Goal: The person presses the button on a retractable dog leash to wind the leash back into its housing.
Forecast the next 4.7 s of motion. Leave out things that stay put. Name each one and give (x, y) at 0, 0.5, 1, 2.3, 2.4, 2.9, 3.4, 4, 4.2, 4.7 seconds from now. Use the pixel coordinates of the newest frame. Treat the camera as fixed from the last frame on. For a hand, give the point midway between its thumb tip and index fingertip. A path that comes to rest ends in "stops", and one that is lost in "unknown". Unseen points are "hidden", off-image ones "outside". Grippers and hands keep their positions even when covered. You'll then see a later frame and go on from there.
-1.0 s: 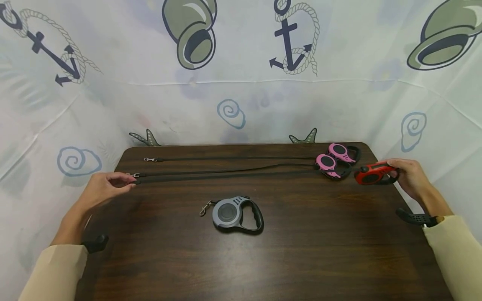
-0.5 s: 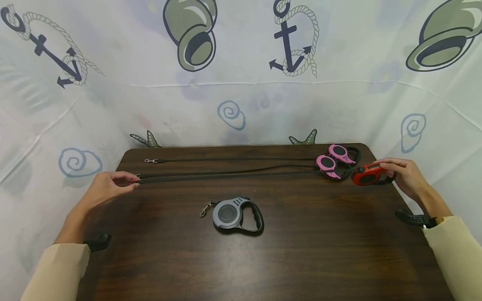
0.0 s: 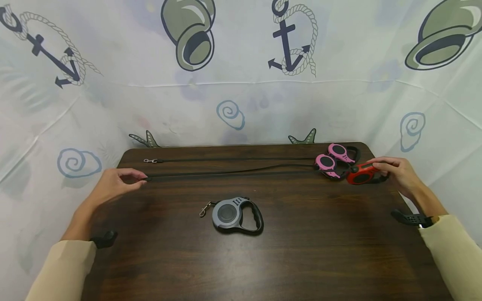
red retractable dog leash: (365, 174) (358, 174) (351, 175) (334, 177) (333, 176) (327, 177) (321, 177) (311, 179) (308, 180) (301, 181)
left hand: (140, 181) (147, 179) (150, 179) (166, 181) (167, 181) (172, 181) (177, 180) (184, 181) (187, 181) (191, 182)
right hand: (363, 163) (356, 163) (351, 164) (334, 167) (333, 167) (327, 167) (321, 167) (311, 169) (308, 169) (301, 170)

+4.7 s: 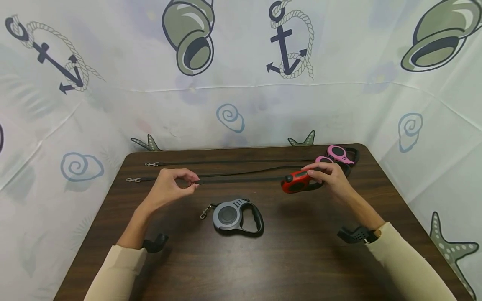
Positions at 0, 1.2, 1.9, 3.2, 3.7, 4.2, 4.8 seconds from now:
red retractable dog leash: (300, 181) (286, 184) (277, 186) (265, 187) (268, 187) (276, 192) (288, 203)
left hand: (191, 184) (205, 183) (217, 186) (237, 187) (242, 188) (252, 194) (268, 202)
right hand: (300, 171) (285, 173) (276, 175) (263, 177) (266, 176) (273, 181) (284, 190)

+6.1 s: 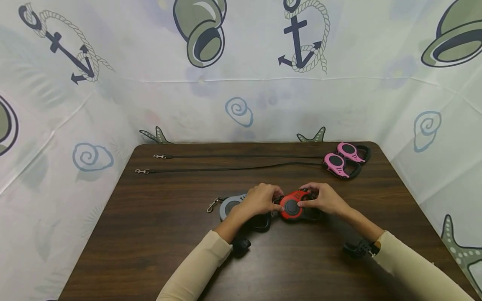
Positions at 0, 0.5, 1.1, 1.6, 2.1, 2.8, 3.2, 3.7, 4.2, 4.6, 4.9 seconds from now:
left hand: (278, 202) (276, 204) (262, 187) (234, 174) (203, 169) (172, 167) (160, 169) (153, 170) (149, 171) (147, 173) (145, 174)
right hand: (293, 196) (292, 200) (302, 189) (317, 178) (330, 174) (335, 173) (335, 173) stops

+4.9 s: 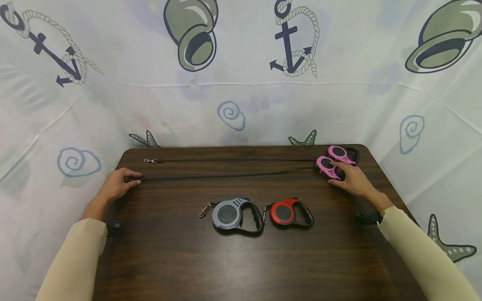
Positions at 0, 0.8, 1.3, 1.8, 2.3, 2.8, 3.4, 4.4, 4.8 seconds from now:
pink retractable dog leash: (331, 168) (333, 170) (334, 170) (336, 170) (342, 167) (348, 175) (352, 177) (357, 173) (357, 171)
right hand: (323, 172) (326, 174) (327, 174) (330, 173) (337, 166) (344, 166) (351, 165) (355, 163) (355, 161)

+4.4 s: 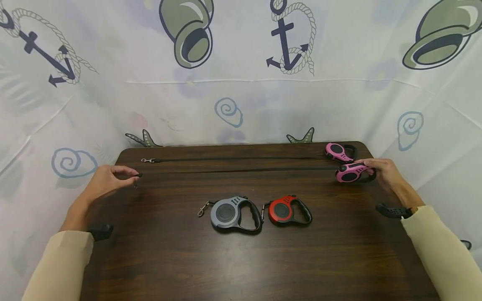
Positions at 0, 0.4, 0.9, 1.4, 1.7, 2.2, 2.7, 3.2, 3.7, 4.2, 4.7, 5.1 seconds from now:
pink retractable dog leash: (354, 172) (354, 170) (355, 169) (355, 173) (352, 174) (346, 174) (342, 172) (336, 171) (331, 171) (325, 171) (319, 174) (314, 173)
left hand: (132, 177) (132, 177) (132, 176) (134, 176) (136, 176) (140, 175) (144, 175) (149, 175) (153, 174) (156, 175) (161, 174) (165, 175)
right hand: (353, 161) (353, 160) (354, 159) (352, 163) (349, 165) (342, 165) (338, 164) (333, 163) (329, 163) (323, 164) (316, 166) (311, 166)

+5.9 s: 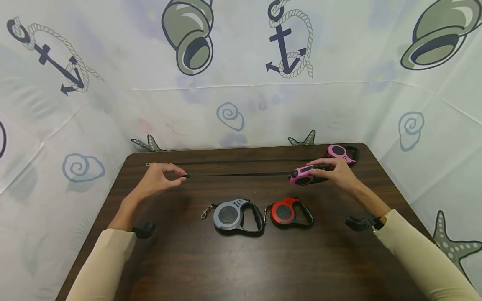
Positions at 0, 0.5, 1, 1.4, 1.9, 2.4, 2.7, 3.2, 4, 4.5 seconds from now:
pink retractable dog leash: (307, 175) (302, 175) (296, 176) (291, 175) (285, 176) (281, 177) (277, 177) (270, 177) (260, 179) (257, 180)
left hand: (179, 178) (184, 178) (190, 178) (193, 179) (199, 180) (206, 181) (210, 180) (215, 180) (224, 182) (228, 183)
right hand: (304, 169) (299, 168) (294, 169) (289, 169) (283, 170) (277, 171) (274, 171) (266, 172) (256, 173) (253, 174)

